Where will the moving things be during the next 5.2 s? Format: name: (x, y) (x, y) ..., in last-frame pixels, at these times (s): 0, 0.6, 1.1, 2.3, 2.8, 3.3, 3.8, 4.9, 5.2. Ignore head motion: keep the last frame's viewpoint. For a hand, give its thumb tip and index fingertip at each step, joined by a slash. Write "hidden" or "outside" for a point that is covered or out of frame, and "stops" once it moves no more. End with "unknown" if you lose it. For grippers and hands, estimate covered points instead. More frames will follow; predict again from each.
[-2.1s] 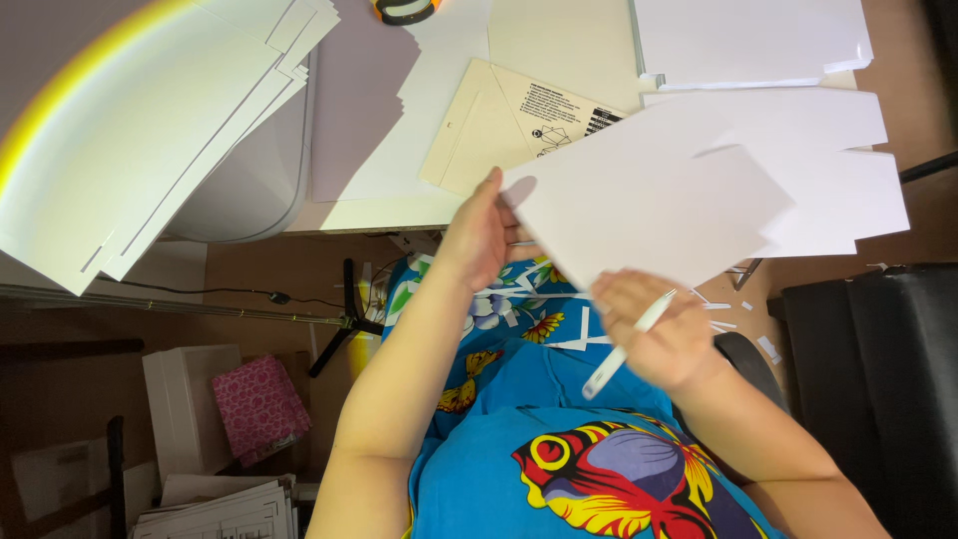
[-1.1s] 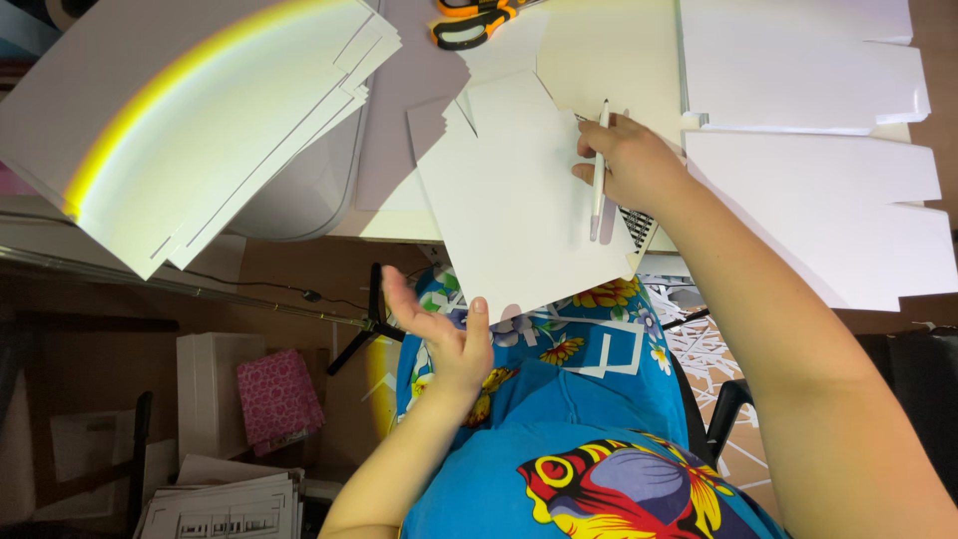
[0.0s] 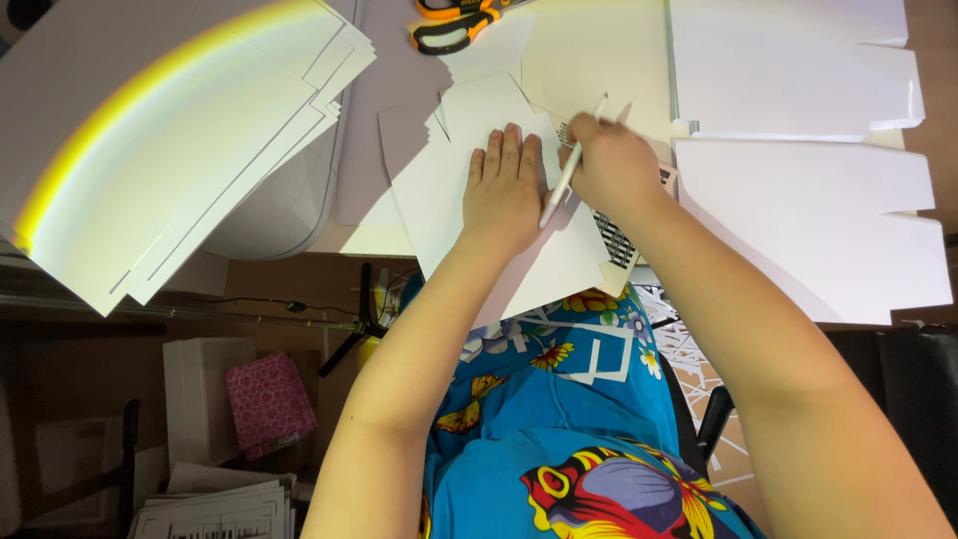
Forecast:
white scoring stylus: (572, 165) (561, 155) (559, 155) (573, 155) (615, 266) (610, 268) (610, 268) (564, 155) (555, 163)
right hand: (562, 151)/(576, 141) (548, 145)/(552, 129) (546, 143)/(542, 126) (554, 143)/(555, 131) (587, 293)/(609, 245) (570, 299)/(601, 233) (571, 300)/(608, 249) (553, 141)/(564, 127) (542, 150)/(552, 146)

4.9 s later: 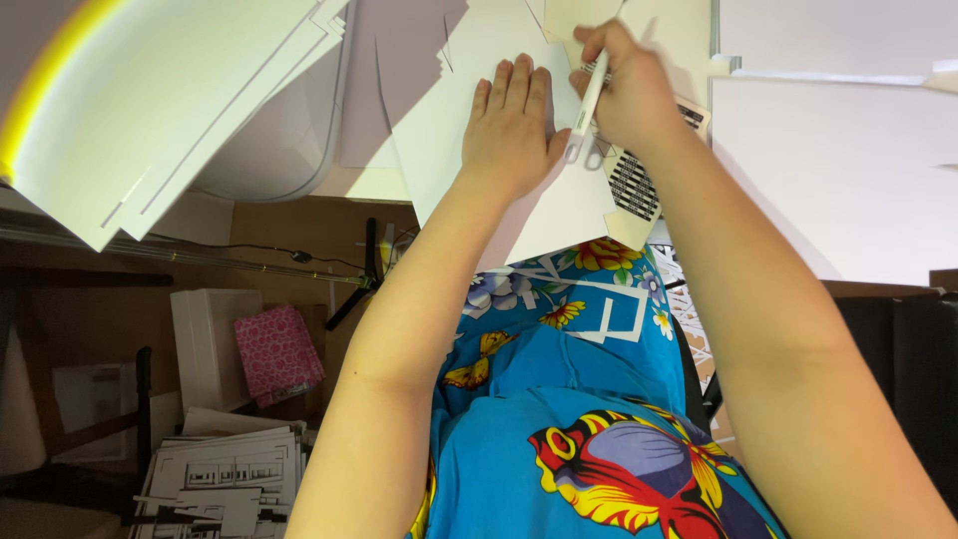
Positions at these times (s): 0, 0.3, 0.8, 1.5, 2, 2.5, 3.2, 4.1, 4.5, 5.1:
white scoring stylus: (590, 93) (579, 103) (579, 100) (592, 101) (642, 223) (637, 226) (634, 226) (706, 113) (615, 34) (622, 64)
right hand: (579, 76)/(592, 60) (565, 89)/(576, 83) (565, 88)/(576, 82) (576, 84)/(582, 65) (606, 241)/(640, 203) (590, 243)/(635, 200) (587, 243)/(636, 204) (682, 80)/(652, 58) (572, 39)/(565, 37) (585, 72)/(576, 82)

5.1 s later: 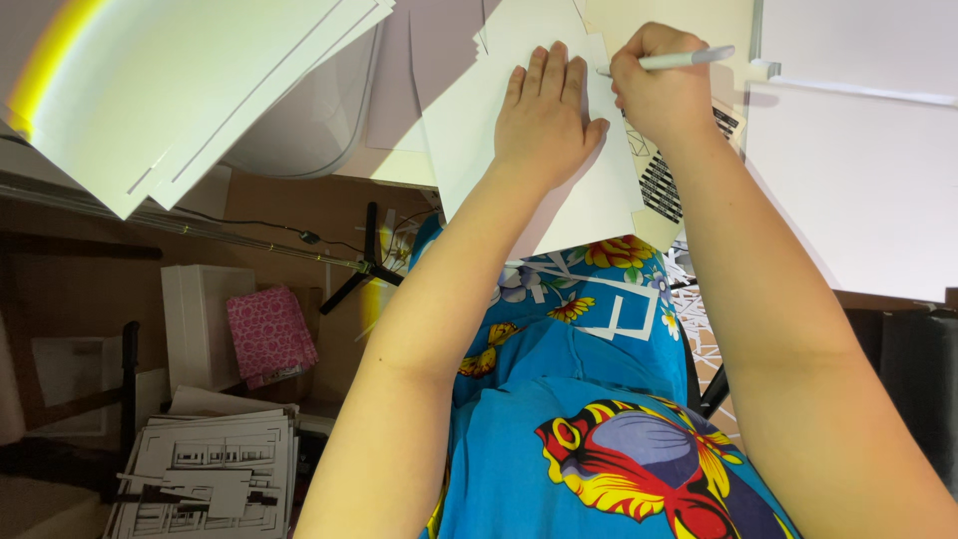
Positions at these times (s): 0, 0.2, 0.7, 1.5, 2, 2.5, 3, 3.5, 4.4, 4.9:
white die-cut box template: (536, 126) (538, 125) (540, 123) (606, 127) (635, 122) (626, 110) (625, 109) (627, 108) (623, 111) (622, 115)
white scoring stylus: (671, 60) (685, 120) (752, 226) (745, 74) (727, 98) (736, 82) (727, 82) (726, 82) (716, 114) (709, 245)
left hand: (603, 119)/(576, 58) (601, 117)/(575, 55) (600, 117)/(573, 56) (624, 112)/(618, 55) (589, 118)/(582, 70) (587, 104)/(579, 58) (587, 99)/(579, 53) (585, 99)/(581, 49) stops
right hand: (630, 65)/(620, 75) (643, 116)/(633, 127) (687, 217)/(669, 217) (686, 91)/(713, 66) (706, 89)/(740, 68) (728, 69)/(743, 55) (752, 52)/(739, 49) (749, 58)/(737, 51) (702, 96)/(735, 65) (653, 253)/(718, 207)

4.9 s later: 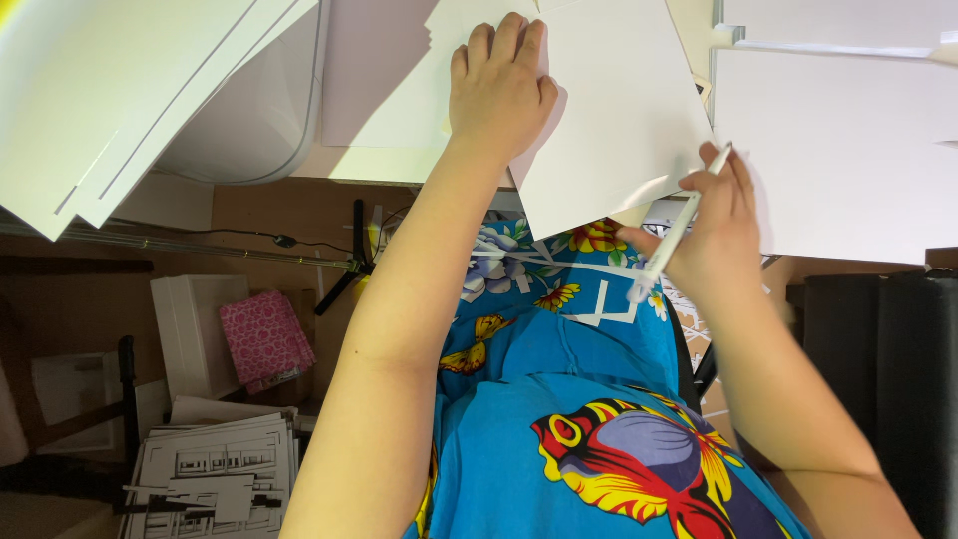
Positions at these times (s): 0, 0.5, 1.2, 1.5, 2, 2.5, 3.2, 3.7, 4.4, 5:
white scoring stylus: (681, 225) (676, 216) (672, 212) (678, 176) (681, 13) (693, 22) (695, 29) (689, 34) stops
stack of white sheets with printed outlines: (120, 67) (120, 67) (120, 67) (120, 67) (120, 67) (120, 67) (120, 67) (101, 39) (78, 21) (90, 56)
left hand: (541, 80)/(534, 28) (540, 79)/(535, 31) (541, 71)/(531, 19) (540, 70)/(530, 18) (547, 77)/(539, 24) (552, 74)/(542, 35) (556, 81)/(536, 37) (446, 11)/outside outside (560, 89)/(528, 31)
right hand: (625, 236)/(688, 184) (615, 231)/(700, 171) (619, 231)/(685, 173) (637, 165)/(689, 90) (656, 14)/outside (678, 24)/outside (678, 24)/outside (676, 24)/(694, 2) stops

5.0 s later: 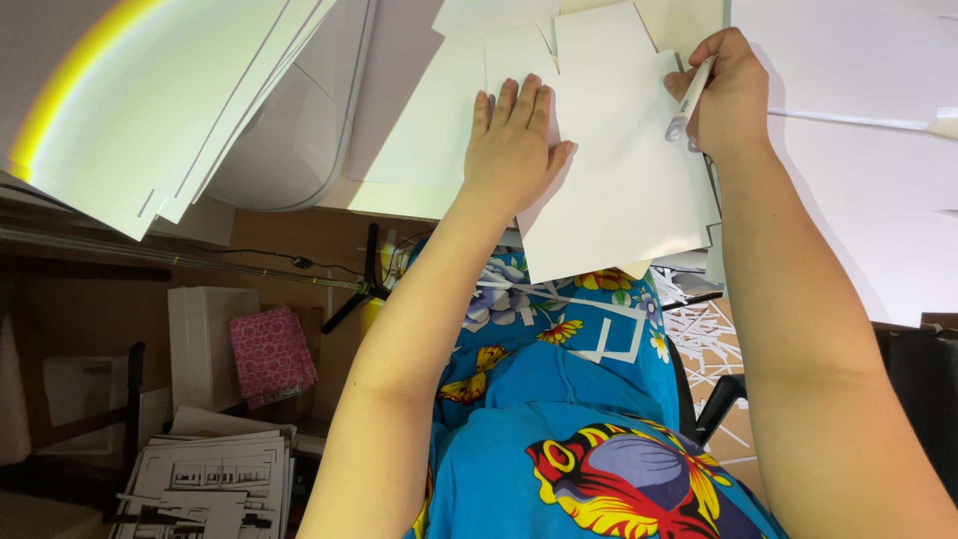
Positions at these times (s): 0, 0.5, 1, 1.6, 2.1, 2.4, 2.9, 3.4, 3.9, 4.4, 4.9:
white scoring stylus: (690, 97) (690, 96) (685, 95) (679, 98) (687, 90) (725, 130) (679, 234) (696, 249) (695, 249) (705, 216) (636, 64)
left hand: (569, 140)/(543, 87) (566, 132)/(542, 81) (566, 131)/(545, 79) (561, 131)/(554, 81) (562, 132)/(558, 79) (563, 129)/(560, 76) (557, 131)/(554, 80) stops
right hand: (677, 81)/(696, 68) (678, 78)/(697, 66) (674, 78)/(691, 65) (680, 77)/(685, 67) (685, 84)/(686, 84) (723, 80)/(746, 92) (656, 237)/(652, 201) (689, 253)/(681, 236) (691, 254)/(680, 235) (672, 210)/(665, 179) (583, 71)/(585, 71)

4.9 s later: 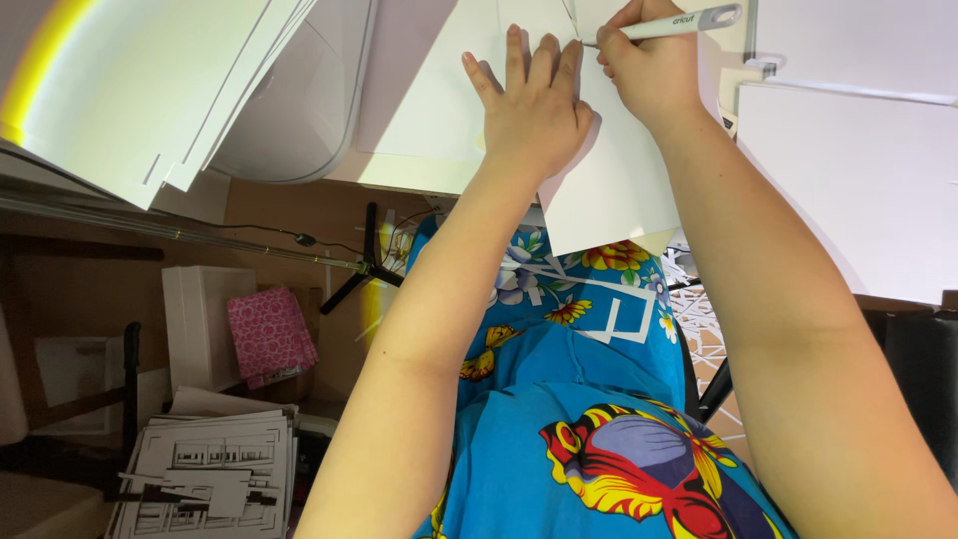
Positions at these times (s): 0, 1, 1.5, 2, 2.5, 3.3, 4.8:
white die-cut box template: (602, 114) (609, 116) (614, 112) (614, 115) (607, 95) (596, 95) (612, 102)
white scoring stylus: (665, 27) (681, 138) (738, 236) (684, 271) (686, 242) (637, 25) (626, 258)
left hand: (576, 99)/(572, 42) (580, 96)/(570, 38) (577, 97)/(570, 40) (575, 92)/(567, 38) (568, 74)/(563, 19) (568, 80)/(553, 30) (544, 176)/(497, 123)
right hand: (607, 34)/(610, 34) (631, 130)/(635, 143) (668, 228)/(667, 233) (644, 253)/(654, 241) (631, 228)/(638, 200) (590, 14)/(601, 20) (603, 221)/(604, 215)

